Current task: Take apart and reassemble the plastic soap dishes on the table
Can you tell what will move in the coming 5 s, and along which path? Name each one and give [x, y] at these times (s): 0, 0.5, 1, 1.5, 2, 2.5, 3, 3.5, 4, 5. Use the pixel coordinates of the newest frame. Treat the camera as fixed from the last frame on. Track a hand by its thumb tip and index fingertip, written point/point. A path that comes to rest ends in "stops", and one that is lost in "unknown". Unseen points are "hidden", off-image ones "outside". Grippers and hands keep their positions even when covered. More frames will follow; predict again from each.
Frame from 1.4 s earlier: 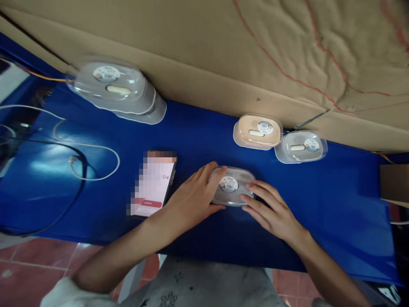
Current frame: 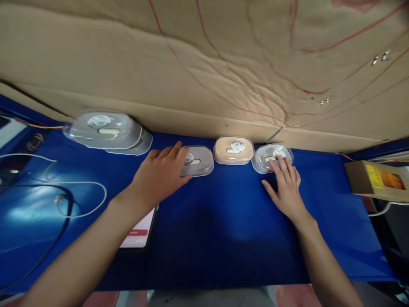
clear soap dish lid with sticker: [195, 159] [186, 150] stops
gray slotted soap dish tray: [195, 162] [186, 153] stops
clear soap dish lid with sticker: [273, 157] [261, 185] [252, 197] [243, 185] [243, 181] [243, 181] [243, 181] [243, 181] [243, 177] [240, 179]
gray slotted soap dish tray: [272, 160] [260, 188] [226, 222] [226, 226] [226, 221] [234, 217] [246, 205] [230, 203] [227, 208] [223, 208]
cream soap dish base: hidden hidden hidden hidden hidden [225, 235] [231, 233] [223, 243] [218, 248] [215, 251]
left hand: [185, 172]/[188, 151] [212, 200]/[213, 170] [222, 249]/[229, 199] [209, 244]/[230, 213] [219, 246]/[225, 202] [210, 238]/[226, 204] [213, 247]/[220, 240] [217, 271]/[207, 261] [216, 240]/[219, 226] [178, 251]/[182, 235]
right hand: [265, 180]/[270, 161] [255, 204]/[258, 177] [245, 223]/[248, 187] [240, 200]/[239, 178] [229, 247]/[222, 218] [239, 242]/[231, 215] [249, 222]/[243, 204] [242, 218]/[235, 201] [260, 193]/[253, 178] [217, 273]/[210, 263]

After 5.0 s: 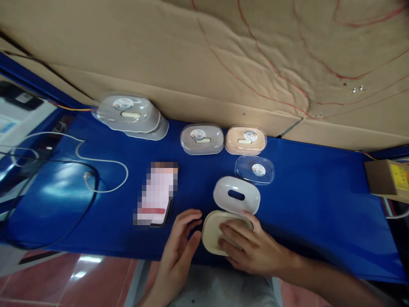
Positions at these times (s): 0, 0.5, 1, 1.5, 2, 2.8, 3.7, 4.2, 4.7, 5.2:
clear soap dish lid with sticker: [202, 137] [202, 137] [202, 137] [202, 137] [202, 137] [202, 137] [204, 137] [214, 186] [220, 171] [221, 174]
gray slotted soap dish tray: [202, 141] [202, 141] [202, 141] [202, 141] [202, 141] [202, 141] [204, 140] [214, 190] [220, 227] [220, 223]
clear soap dish lid with sticker: [254, 169] [254, 169] [254, 169] [254, 169] [254, 169] [231, 198] [288, 162] [287, 151] stops
gray slotted soap dish tray: [236, 195] [235, 194] [230, 211] [226, 198] [230, 206] [229, 202] [286, 166] [285, 155] stops
cream soap dish base: [227, 234] [214, 239] [210, 228] hidden hidden hidden hidden hidden hidden hidden
left hand: [193, 229]/[197, 216] [188, 216]/[217, 215] [199, 195]/[227, 204] [212, 176]/[230, 177] [217, 182]/[230, 186] [216, 179]/[231, 182] [204, 157]/[206, 130] [203, 204]/[215, 180] [218, 187]/[219, 166] [218, 198]/[221, 173]
right hand: [228, 253]/[221, 244] [234, 256]/[225, 226] [245, 232]/[236, 225] [243, 220]/[232, 207] [261, 187]/[257, 174] [242, 222]/[233, 222] [290, 182]/[296, 168] [286, 176]/[288, 162] [236, 253]/[226, 229] [235, 243]/[229, 229]

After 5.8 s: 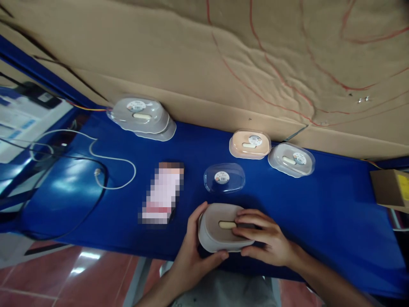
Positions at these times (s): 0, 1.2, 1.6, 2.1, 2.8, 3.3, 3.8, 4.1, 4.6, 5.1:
clear soap dish lid with sticker: [224, 177] [224, 177] [224, 177] [224, 177] [224, 177] [224, 177] [224, 177] [224, 177] [218, 162] [231, 192]
gray slotted soap dish tray: [226, 227] [229, 206] [220, 192] [224, 191] [227, 196] [228, 208] [228, 205] stops
cream soap dish base: hidden [221, 247] [225, 240] [226, 238] [233, 215] hidden hidden hidden hidden hidden
left hand: [224, 253]/[203, 205] [201, 257]/[218, 240] [214, 257]/[223, 234] [227, 212]/[230, 187] [225, 213]/[230, 191] [225, 226]/[239, 198] [217, 224]/[241, 198] [229, 223]/[238, 191] [210, 172]/[225, 149] [225, 206]/[232, 173]
right hand: [243, 256]/[234, 232] [242, 227]/[238, 213] [239, 218]/[230, 201] [232, 274]/[238, 255] [250, 252]/[246, 229] [241, 223]/[232, 209] [245, 217]/[232, 214] [247, 216]/[229, 209] [243, 215]/[228, 206] [244, 218]/[254, 187]

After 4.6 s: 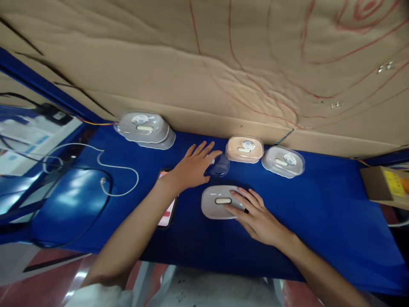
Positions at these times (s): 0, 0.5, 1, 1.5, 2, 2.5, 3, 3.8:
clear soap dish lid with sticker: [214, 165] [226, 193] [226, 202] [230, 208] [237, 215] [238, 217] [236, 209] [211, 163]
gray slotted soap dish tray: [223, 202] [225, 202] [226, 206] [231, 215] [240, 226] [241, 230] [236, 217] [212, 168]
left hand: [207, 176]/[220, 154] [222, 206]/[227, 175] [218, 219]/[228, 190] [227, 234]/[228, 194] [230, 255]/[238, 209] [233, 240]/[243, 213] [230, 237]/[233, 197] [209, 183]/[206, 154]
right hand: [240, 216]/[226, 208] [240, 218]/[247, 187] [238, 217]/[237, 192] [239, 236]/[240, 193] [244, 246]/[245, 196] [248, 246]/[248, 206] [252, 223]/[243, 224] [237, 215]/[244, 185]

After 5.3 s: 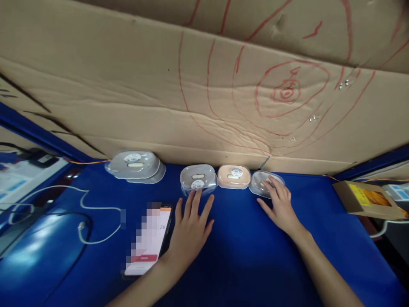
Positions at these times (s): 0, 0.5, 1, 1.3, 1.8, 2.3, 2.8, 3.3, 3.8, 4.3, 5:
clear soap dish lid with sticker: [268, 182] [267, 182] [266, 182] [266, 181] [267, 190] [242, 236] [237, 208] [237, 201] stops
gray slotted soap dish tray: [267, 186] [266, 185] [265, 185] [265, 185] [266, 193] [242, 243] [228, 268] [229, 257] [238, 235] [233, 232] [233, 233]
cream soap dish base: hidden hidden hidden hidden hidden hidden hidden hidden [225, 278] [228, 284] [227, 286]
left hand: [209, 216]/[217, 194] [203, 187]/[209, 168] [201, 185]/[207, 165] [205, 186]/[209, 168] [207, 184]/[209, 166] [235, 282]/[223, 220] [214, 304]/[212, 246] [222, 284]/[207, 235] [211, 304]/[216, 256] outside/[222, 265] outside/[226, 263]
right hand: [261, 197]/[263, 181] [265, 199]/[266, 183] [268, 195]/[270, 181] [266, 195]/[270, 181] [267, 205]/[271, 187] [252, 269]/[243, 225] [240, 224]/[238, 206] [243, 296]/[225, 242] [243, 259]/[233, 232] [238, 288]/[229, 248] [240, 260]/[234, 245]

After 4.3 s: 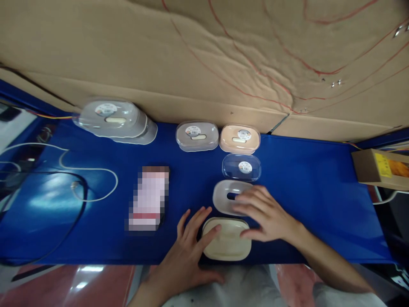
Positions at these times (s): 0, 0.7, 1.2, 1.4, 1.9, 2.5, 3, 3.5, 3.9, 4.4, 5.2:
clear soap dish lid with sticker: [242, 167] [242, 167] [242, 167] [242, 167] [241, 168] [223, 202] [225, 198] [232, 201] [234, 203] [285, 162] [281, 146]
gray slotted soap dish tray: [235, 197] [234, 198] [228, 213] [224, 211] [218, 211] [223, 206] [224, 203] [232, 208] [234, 213] [282, 170] [278, 150]
cream soap dish base: [227, 239] [226, 240] [208, 223] hidden hidden hidden hidden hidden hidden hidden hidden
peach soap dish with clear lid: [240, 139] [240, 139] [240, 139] [240, 139] [240, 139] [240, 139] [240, 139] [240, 139] [240, 139] [240, 139] [237, 182]
left hand: [219, 272]/[222, 226] [220, 268]/[226, 223] [219, 238]/[191, 196] [220, 234]/[196, 194] [203, 212]/[194, 192] [200, 203]/[203, 189] [206, 196]/[205, 184] [211, 194]/[217, 186] [220, 206]/[217, 186] [230, 219]/[225, 191] [237, 199]/[247, 183]
right hand: [236, 244]/[230, 212] [240, 222]/[235, 208] [243, 228]/[236, 224] [235, 230]/[229, 225] [246, 192]/[242, 175] [237, 220]/[233, 203] [233, 221]/[227, 203] [245, 219]/[234, 204] [245, 220]/[240, 197] [283, 181]/[289, 164] [286, 164]/[286, 151]

